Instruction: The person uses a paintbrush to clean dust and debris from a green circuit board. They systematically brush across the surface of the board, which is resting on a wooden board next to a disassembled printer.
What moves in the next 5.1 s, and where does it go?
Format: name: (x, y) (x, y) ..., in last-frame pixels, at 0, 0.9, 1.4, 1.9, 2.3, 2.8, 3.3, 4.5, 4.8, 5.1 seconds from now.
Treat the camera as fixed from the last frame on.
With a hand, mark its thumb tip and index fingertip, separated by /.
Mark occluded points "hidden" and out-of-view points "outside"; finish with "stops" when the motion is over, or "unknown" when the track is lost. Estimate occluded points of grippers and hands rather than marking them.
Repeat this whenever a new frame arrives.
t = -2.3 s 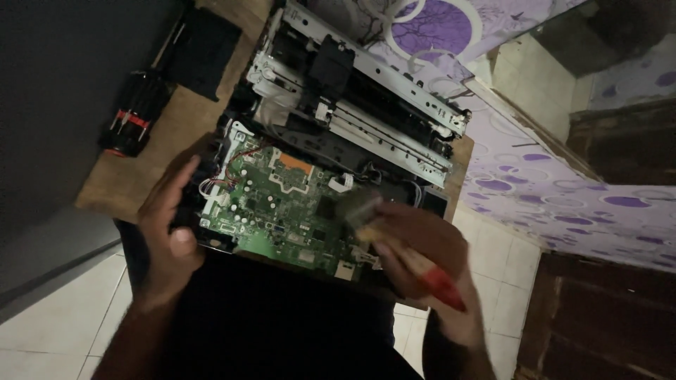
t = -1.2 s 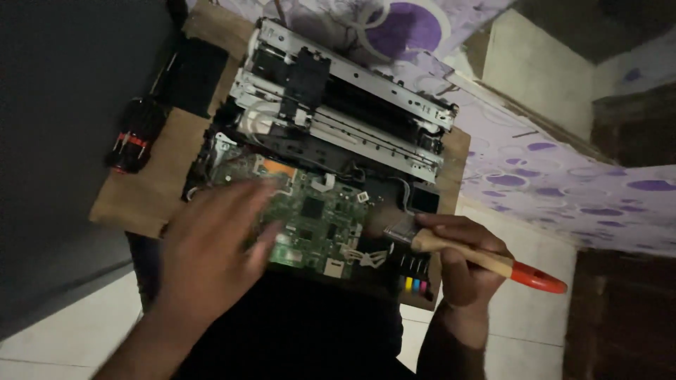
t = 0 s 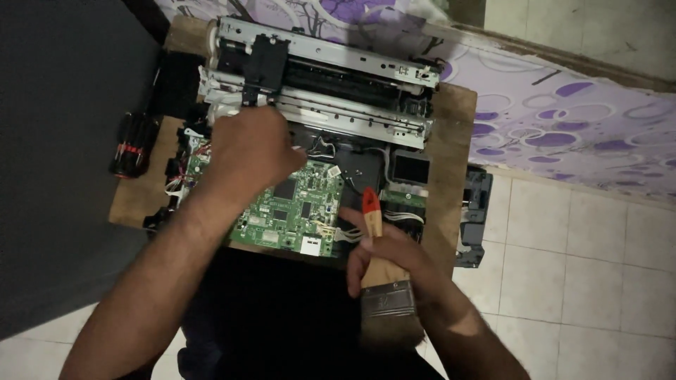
wooden paintbrush with red tip: (383, 274) (384, 277) (381, 275) (378, 276) (377, 266) (361, 274) (385, 256) (420, 230) (342, 202) (214, 148)
green circuit board: (280, 209) (277, 210) (277, 214) (276, 212) (265, 198) stops
left hand: (302, 159)/(281, 167) (310, 144)/(284, 163) (309, 155)/(285, 158) (314, 157)/(282, 156) (275, 163)/(254, 138) (274, 277)/(279, 230) (273, 270)/(276, 219) (249, 182)/(236, 154) (157, 209)/(140, 182) (167, 206)/(150, 187)
right hand: (367, 241)/(339, 211) (368, 248)/(338, 217) (365, 248)/(339, 221) (359, 248)/(338, 223) (361, 235)/(349, 207) (340, 249)/(332, 251) (371, 231)/(366, 184) (430, 226)/(399, 180) (318, 213)/(312, 171) (218, 171)/(203, 151)

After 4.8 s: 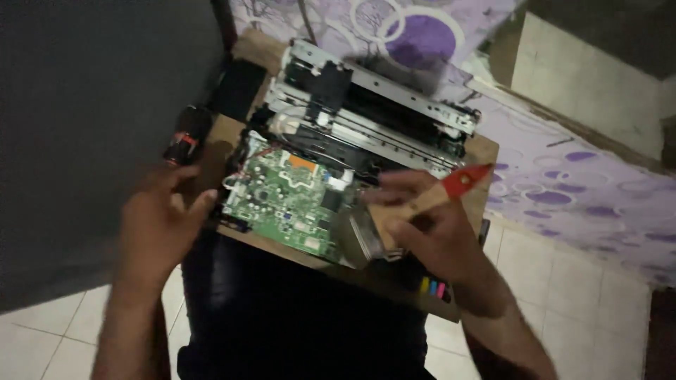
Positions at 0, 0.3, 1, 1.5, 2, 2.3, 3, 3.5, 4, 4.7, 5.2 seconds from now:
wooden paintbrush with red tip: (407, 214) (296, 147) (307, 161) (307, 160) (259, 217) (248, 224) (319, 198) (314, 177) (310, 169) (311, 151) (311, 184)
left hand: (211, 195)/(197, 167) (218, 193)/(204, 174) (234, 243)/(208, 167) (250, 228)/(214, 163) (268, 234)/(193, 165) (270, 238)/(186, 166) (272, 243)/(186, 170) (272, 241)/(187, 170) (275, 242)/(206, 170) (277, 243)/(218, 176) (277, 241)/(218, 175)
right hand: (384, 221)/(381, 182) (294, 168)/(285, 148) (296, 172)/(304, 180) (302, 172)/(300, 169) (247, 232)/(235, 208) (234, 232)/(227, 217) (288, 202)/(286, 184) (297, 186)/(303, 181) (291, 176)/(291, 172) (291, 168)/(294, 163) (292, 198)/(291, 186)

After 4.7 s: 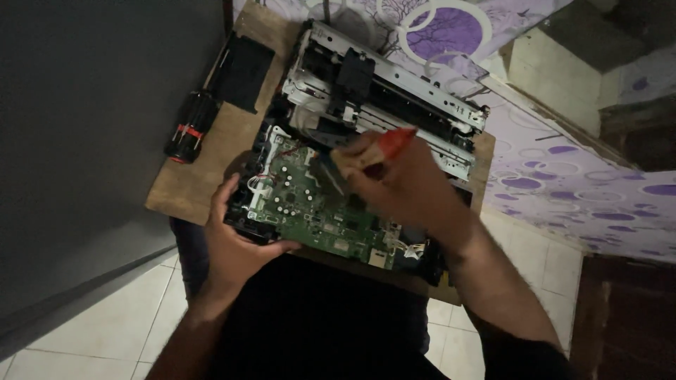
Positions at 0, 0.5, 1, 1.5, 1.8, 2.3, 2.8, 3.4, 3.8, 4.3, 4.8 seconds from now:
wooden paintbrush with red tip: (362, 159) (359, 192) (370, 235) (298, 238) (309, 233) (344, 276) (369, 202) (364, 194) (367, 194) (388, 213) (379, 183)
left hand: (300, 246)/(233, 176) (299, 244)/(232, 175) (296, 241)/(234, 181) (282, 236)/(234, 179) (297, 239)/(234, 180) stops
right hand: (343, 177)/(341, 171) (340, 208)/(335, 194) (357, 242)/(348, 222) (291, 246)/(277, 225) (298, 244)/(284, 230) (335, 277)/(319, 258) (342, 214)/(344, 196) (340, 205)/(340, 193) (338, 203)/(342, 196) (358, 221)/(361, 214) (345, 188)/(359, 185)

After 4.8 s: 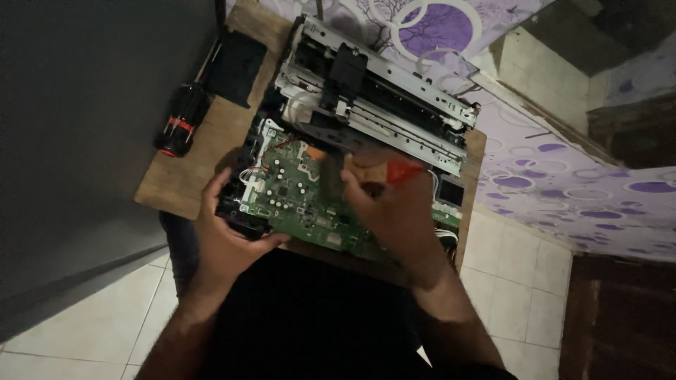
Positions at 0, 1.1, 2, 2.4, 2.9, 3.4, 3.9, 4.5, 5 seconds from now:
wooden paintbrush with red tip: (372, 173) (416, 234) (410, 227) (408, 230) (397, 250) (403, 236) (413, 242) (409, 262) (346, 254)
disassembled printer: (349, 146) (349, 146) (353, 143) (356, 148) (354, 155) stops
left hand: (289, 236)/(222, 168) (290, 241)/(226, 174) (289, 233)/(224, 168) (281, 233)/(227, 168) stops
right hand: (339, 178)/(353, 176) (385, 221)/(393, 222) (379, 218)/(382, 225) (379, 249)/(381, 228) (374, 265)/(378, 249) (384, 254)/(387, 243) (393, 252)/(389, 245) (384, 277)/(381, 265) (324, 273)/(334, 254)

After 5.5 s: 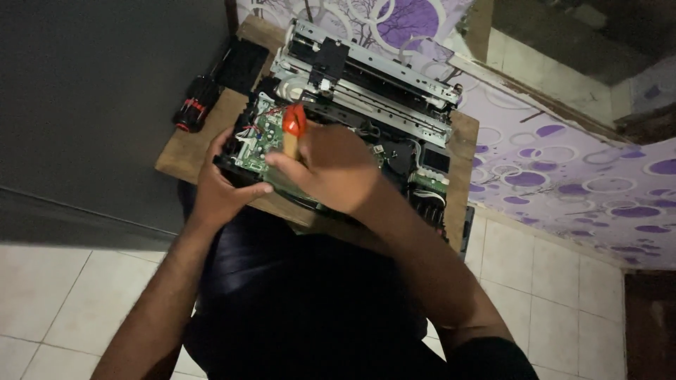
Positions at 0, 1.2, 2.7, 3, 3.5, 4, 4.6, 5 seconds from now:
wooden paintbrush with red tip: (290, 142) (311, 187) (337, 162) (359, 140) (311, 123) (350, 125) (295, 137) (351, 126)
right hand: (271, 161)/(297, 166) (291, 200)/(315, 194) (318, 171)/(329, 176) (332, 151)/(340, 150) (292, 137)/(312, 145) (324, 144)/(330, 135) (275, 144)/(293, 144) (333, 142)/(346, 146)

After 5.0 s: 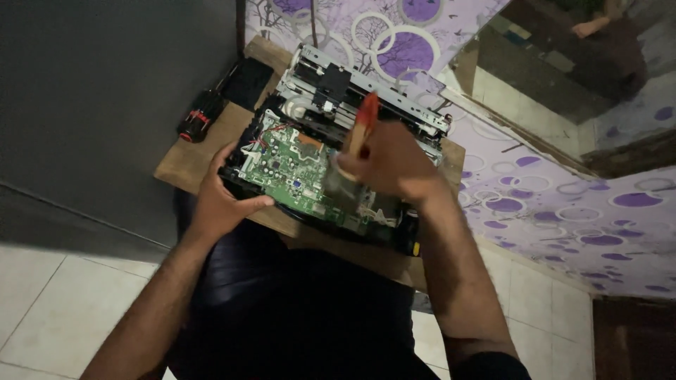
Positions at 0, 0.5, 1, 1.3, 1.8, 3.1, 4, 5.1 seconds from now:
wooden paintbrush with red tip: (352, 148) (321, 164) (327, 143) (331, 214) (346, 228) (381, 221) (443, 212) (355, 198)
disassembled printer: (338, 148) (338, 145) (337, 147) (337, 145) (339, 147) (343, 146) (365, 147) (365, 147)
left hand: (272, 205)/(231, 145) (273, 205)/(233, 145) (272, 206)/(231, 145) (273, 202)/(232, 143) (274, 202)/(231, 143) (269, 205)/(233, 146) (338, 157)/(366, 150) (367, 142)/(383, 121)
right hand: (334, 161)/(345, 166) (296, 170)/(316, 180) (308, 154)/(324, 159) (304, 221)/(325, 210) (324, 244)/(326, 220) (360, 230)/(364, 212) (417, 216)/(424, 197) (345, 203)/(340, 190)

